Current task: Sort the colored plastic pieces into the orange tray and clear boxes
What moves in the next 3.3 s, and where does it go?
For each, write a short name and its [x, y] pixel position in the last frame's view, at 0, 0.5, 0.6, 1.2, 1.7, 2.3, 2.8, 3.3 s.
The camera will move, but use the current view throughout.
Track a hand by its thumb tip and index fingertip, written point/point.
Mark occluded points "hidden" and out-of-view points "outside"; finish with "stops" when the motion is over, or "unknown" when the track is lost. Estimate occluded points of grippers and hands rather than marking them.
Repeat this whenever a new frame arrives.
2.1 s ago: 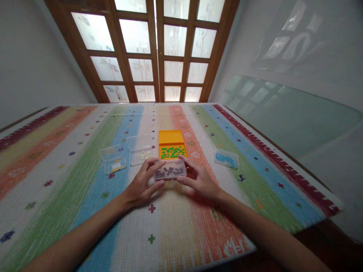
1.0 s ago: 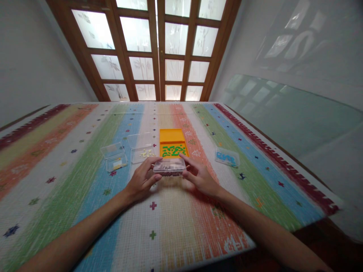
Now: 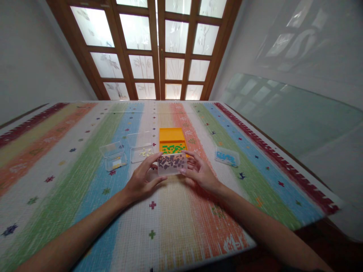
clear box of brown pieces: [172, 164] [173, 166] [173, 168] [200, 148] [200, 151] stops
clear box of white pieces: [142, 153] [142, 153] [142, 153] [142, 153] [142, 153] [143, 153] [148, 155] [169, 170]
left hand: [165, 176]/[163, 154] [165, 178]/[164, 156] [166, 179]/[165, 156] [160, 170]/[164, 161] [155, 166]/[158, 159] [144, 159]/[146, 159] [144, 160]/[151, 159] [160, 179]/[169, 177]
right hand: [180, 172]/[180, 153] [180, 179]/[178, 154] [180, 180]/[177, 157] [203, 152]/[205, 141] [205, 158]/[204, 147] [204, 157]/[203, 148] [198, 158]/[196, 145] [173, 190]/[178, 151]

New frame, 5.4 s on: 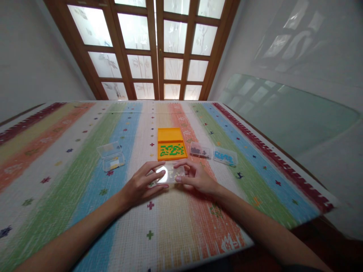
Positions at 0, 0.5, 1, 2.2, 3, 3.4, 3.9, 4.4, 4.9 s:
clear box of white pieces: [168, 174] [157, 159] [143, 152] stops
small clear box of yellow pieces: [113, 162] [113, 162] [113, 162] [110, 157] [166, 185] [168, 176] [168, 178] [169, 177] [163, 175]
left hand: [165, 186]/[167, 175] [154, 167]/[153, 156] [142, 159]/[139, 154] [112, 145]/[110, 148] [162, 175]/[163, 169] [164, 185]/[165, 165] [165, 184]/[168, 168] [166, 185]/[170, 171] [160, 182]/[163, 164]
right hand: [175, 181]/[174, 170] [176, 176]/[176, 157] [176, 178]/[175, 168] [175, 181]/[173, 173] [170, 199]/[168, 163] [175, 185]/[174, 167] [174, 191]/[172, 172] [175, 185]/[170, 175] [173, 188]/[172, 169]

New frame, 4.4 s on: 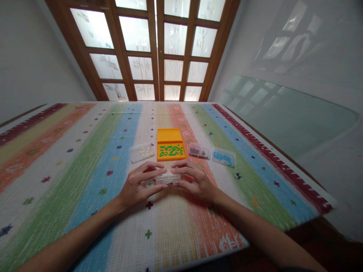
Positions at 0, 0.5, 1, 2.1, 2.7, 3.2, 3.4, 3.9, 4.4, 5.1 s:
small clear box of yellow pieces: [167, 177] [162, 175] [115, 152] [111, 164] stops
orange lidded tray of green pieces: [171, 150] [171, 150] [171, 150] [171, 150] [171, 150] [171, 150] [171, 151] [175, 150] [178, 161] [173, 158]
left hand: [165, 185]/[168, 171] [159, 182]/[162, 165] [117, 155]/[113, 139] [169, 161]/[164, 141] [167, 160]/[159, 142] [168, 161]/[159, 143] [168, 159]/[161, 144] [170, 161]/[153, 131] [170, 170]/[161, 142] [167, 167]/[162, 145]
right hand: [174, 185]/[169, 175] [172, 188]/[171, 169] [176, 181]/[175, 164] [182, 139]/[180, 136] [178, 136]/[178, 131] [182, 141]/[179, 143] [182, 142]/[179, 144] [184, 139]/[180, 140] [198, 150]/[185, 144] [181, 155]/[182, 138]

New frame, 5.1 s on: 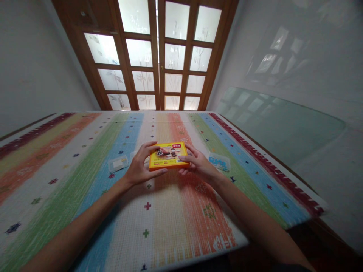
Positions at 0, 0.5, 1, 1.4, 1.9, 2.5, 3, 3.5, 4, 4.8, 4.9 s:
clear box of brown pieces: [194, 156] [194, 156] [194, 156] [194, 156] [194, 156] [194, 156] [197, 155] [170, 156] stops
clear box of white pieces: [133, 157] [133, 157] [133, 157] [143, 156] [143, 156] [144, 152] [170, 161] [168, 166] stops
small clear box of yellow pieces: [119, 163] [119, 163] [119, 163] [119, 163] [119, 163] [119, 163] [119, 163] [119, 163] [119, 163] [120, 161] [123, 157]
orange lidded tray of green pieces: [168, 156] [172, 169] [170, 170] [169, 173] stops
clear box of blue pieces: [220, 162] [220, 162] [220, 162] [219, 161] [186, 158] [169, 166] [169, 173] stops
left hand: [165, 170]/[161, 149] [168, 184]/[165, 168] [166, 184]/[164, 169] [153, 164]/[155, 156] [146, 163]/[145, 152] [150, 156]/[145, 146] [172, 170]/[168, 154] [169, 174]/[160, 145] [167, 176]/[157, 143] [118, 168]/[118, 157] [124, 161]/[121, 153]
right hand: [177, 158]/[179, 144] [177, 172]/[176, 164] [196, 164]/[195, 165] [216, 168]/[217, 155] [184, 168]/[185, 151] [179, 173]/[176, 151] [198, 163]/[195, 150] [176, 165]/[174, 148] [173, 168]/[168, 151] [175, 178]/[176, 143] [175, 177]/[176, 142]

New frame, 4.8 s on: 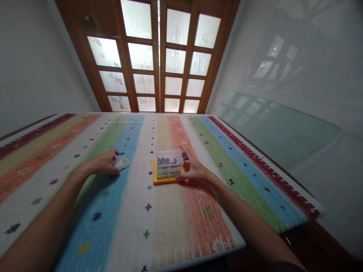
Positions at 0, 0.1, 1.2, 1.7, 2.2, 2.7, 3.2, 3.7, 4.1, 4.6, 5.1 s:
clear box of brown pieces: [169, 159] [169, 159] hidden hidden [197, 140] [207, 136] stops
clear box of white pieces: [169, 168] [169, 168] hidden hidden [195, 146] [205, 141] stops
small clear box of yellow pieces: [121, 162] [124, 158] [170, 155] [188, 142] [198, 135] [208, 132] stops
orange lidded tray of green pieces: [169, 179] [169, 179] hidden hidden [193, 152] [203, 147] stops
clear box of blue pieces: [168, 175] [168, 175] hidden hidden [193, 149] [204, 144] stops
left hand: [119, 169]/[119, 158] [125, 162]/[122, 154] [168, 160]/[165, 145] [151, 158]/[145, 169] [157, 166]/[151, 174] [157, 166]/[151, 174] [156, 166]/[150, 173] [156, 169]/[158, 164] [157, 172]/[161, 164] [158, 175]/[161, 164] [158, 178]/[162, 163]

